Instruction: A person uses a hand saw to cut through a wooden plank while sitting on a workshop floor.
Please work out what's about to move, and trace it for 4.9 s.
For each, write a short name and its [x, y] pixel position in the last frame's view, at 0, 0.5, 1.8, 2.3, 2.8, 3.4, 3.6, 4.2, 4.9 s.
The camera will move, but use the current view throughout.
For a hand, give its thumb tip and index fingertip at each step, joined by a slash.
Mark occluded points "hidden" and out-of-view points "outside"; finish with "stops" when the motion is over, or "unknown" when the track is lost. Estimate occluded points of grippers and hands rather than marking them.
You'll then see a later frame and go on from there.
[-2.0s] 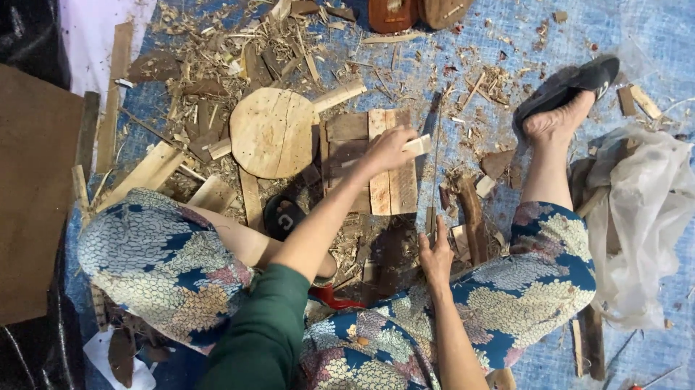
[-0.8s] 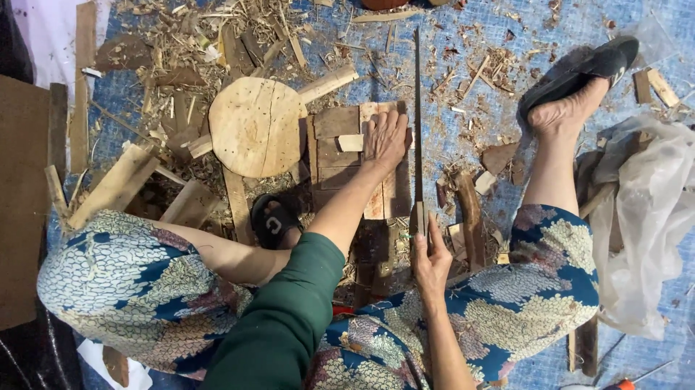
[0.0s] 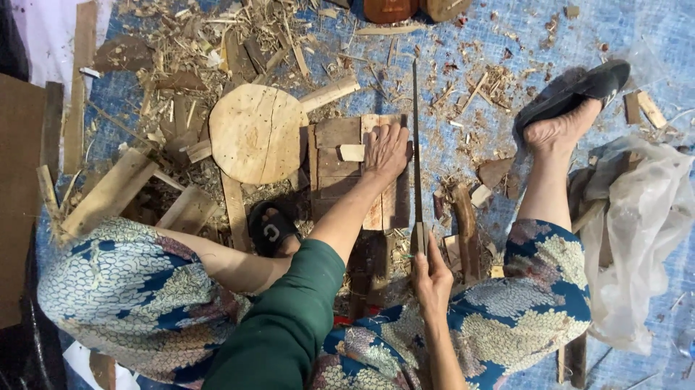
hand saw with wooden handle: [418, 186] [419, 191] [417, 185] [420, 205] [422, 209] [420, 193] [419, 191] [418, 192] [419, 179]
right hand: [418, 254]/[428, 232] [418, 260]/[426, 237] [419, 251]/[429, 227] [419, 273]/[432, 248] [421, 283]/[436, 257] [417, 253]/[427, 227] [419, 256]/[428, 230] [417, 254]/[429, 226] [422, 241]/[433, 212]

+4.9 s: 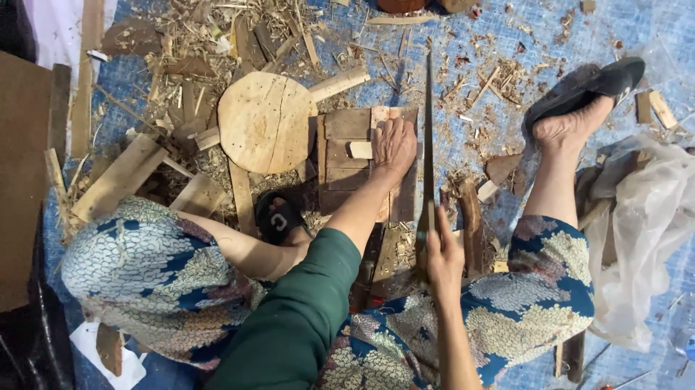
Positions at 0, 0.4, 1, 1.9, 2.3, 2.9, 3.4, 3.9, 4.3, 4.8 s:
hand saw with wooden handle: [429, 173] [429, 168] [434, 227] [423, 226] [429, 207] [428, 174] [427, 171] [422, 179] [422, 161] [425, 195]
right hand: [429, 235]/[442, 207] [430, 230]/[440, 203] [437, 311]/[451, 293] [424, 304]/[418, 299] [434, 278]/[427, 282] [425, 242]/[422, 256] [430, 240]/[427, 256] [423, 253]/[417, 264] [424, 230]/[417, 242] [433, 268]/[425, 276]

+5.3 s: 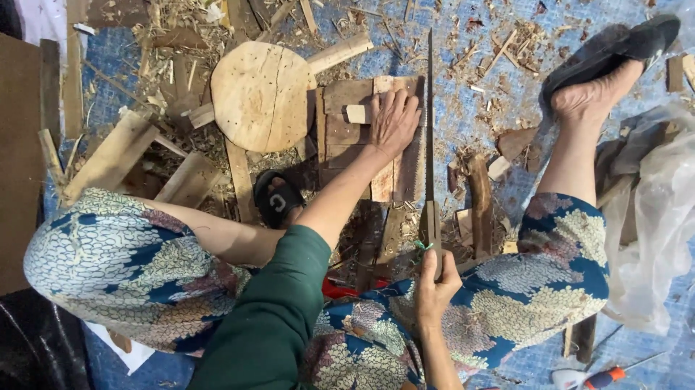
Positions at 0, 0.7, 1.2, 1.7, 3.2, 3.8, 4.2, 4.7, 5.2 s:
hand saw with wooden handle: [430, 171] [433, 174] [430, 174] [430, 157] [440, 142] [434, 175] [431, 187] [430, 189] [430, 144]
left hand: [418, 110]/[412, 105] [417, 113]/[410, 114] [415, 93]/[403, 70] [410, 95]/[401, 70] [418, 107]/[412, 109] [411, 99]/[408, 99] [412, 100]/[408, 100] [412, 101]/[410, 98] [415, 104]/[411, 110]
right hand: [431, 253]/[424, 256] [434, 254]/[427, 253] [434, 255]/[427, 257] [433, 230]/[426, 232] [446, 219]/[432, 233] [440, 260]/[433, 259] [437, 268]/[432, 269] [435, 271]/[428, 278] [432, 214]/[425, 229]

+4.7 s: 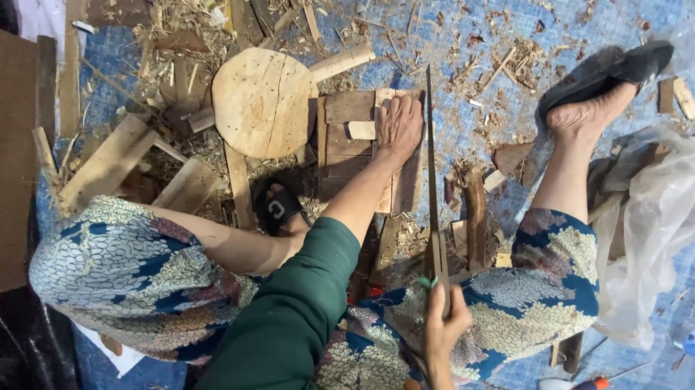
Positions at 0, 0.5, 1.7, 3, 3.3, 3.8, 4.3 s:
hand saw with wooden handle: [433, 204] [436, 160] [429, 201] [427, 183] [433, 123] [431, 137] [431, 137]
right hand: [436, 287]/[429, 292] [435, 229]/[428, 245] [431, 288]/[424, 296] [424, 265]/[416, 272] [429, 205]/[424, 215] [429, 216]/[425, 227] [426, 217]/[422, 227]

